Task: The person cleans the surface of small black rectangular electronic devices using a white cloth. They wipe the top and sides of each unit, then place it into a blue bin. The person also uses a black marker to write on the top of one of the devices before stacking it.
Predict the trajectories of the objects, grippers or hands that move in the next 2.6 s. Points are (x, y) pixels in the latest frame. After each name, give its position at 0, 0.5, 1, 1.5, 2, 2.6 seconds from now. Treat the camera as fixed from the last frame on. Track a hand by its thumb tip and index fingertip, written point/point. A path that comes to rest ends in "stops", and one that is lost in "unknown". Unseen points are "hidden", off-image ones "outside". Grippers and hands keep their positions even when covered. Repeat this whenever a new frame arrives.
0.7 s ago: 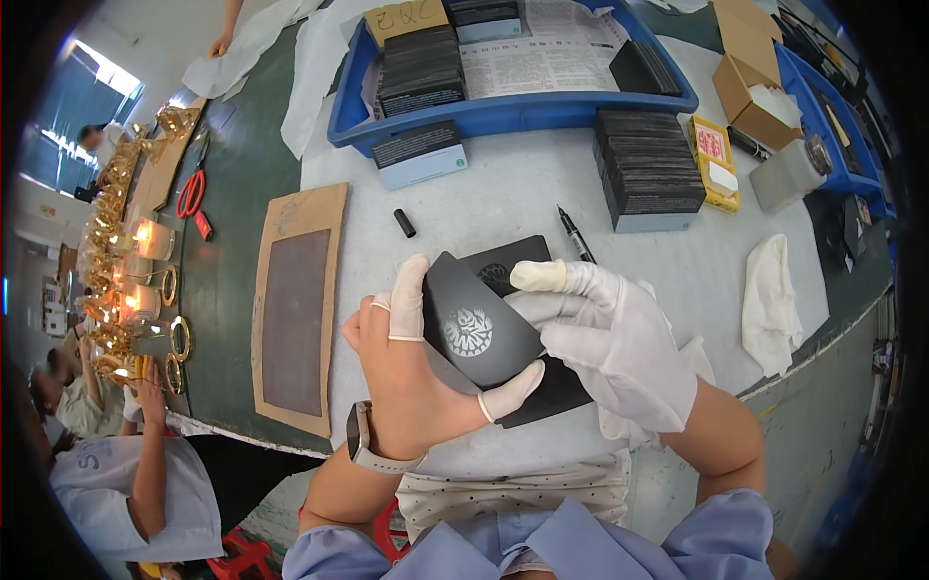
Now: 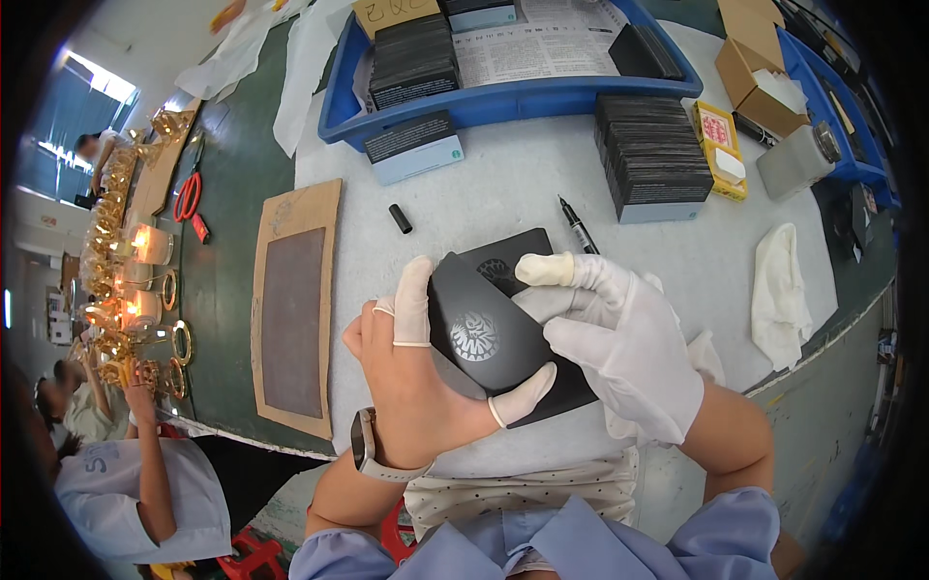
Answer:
black card with round logo: (486, 326) (490, 328) (490, 325) (496, 348) (510, 395) (518, 402)
left hand: (525, 368)/(429, 258) (528, 370)/(436, 259) (531, 367)/(436, 259) (540, 383)/(466, 267) (531, 402)/(489, 334) (513, 410)/(494, 332)
right hand: (555, 340)/(521, 276) (550, 333)/(522, 274) (553, 334)/(523, 274) (542, 340)/(511, 286) (556, 357)/(529, 310) (560, 340)/(535, 302)

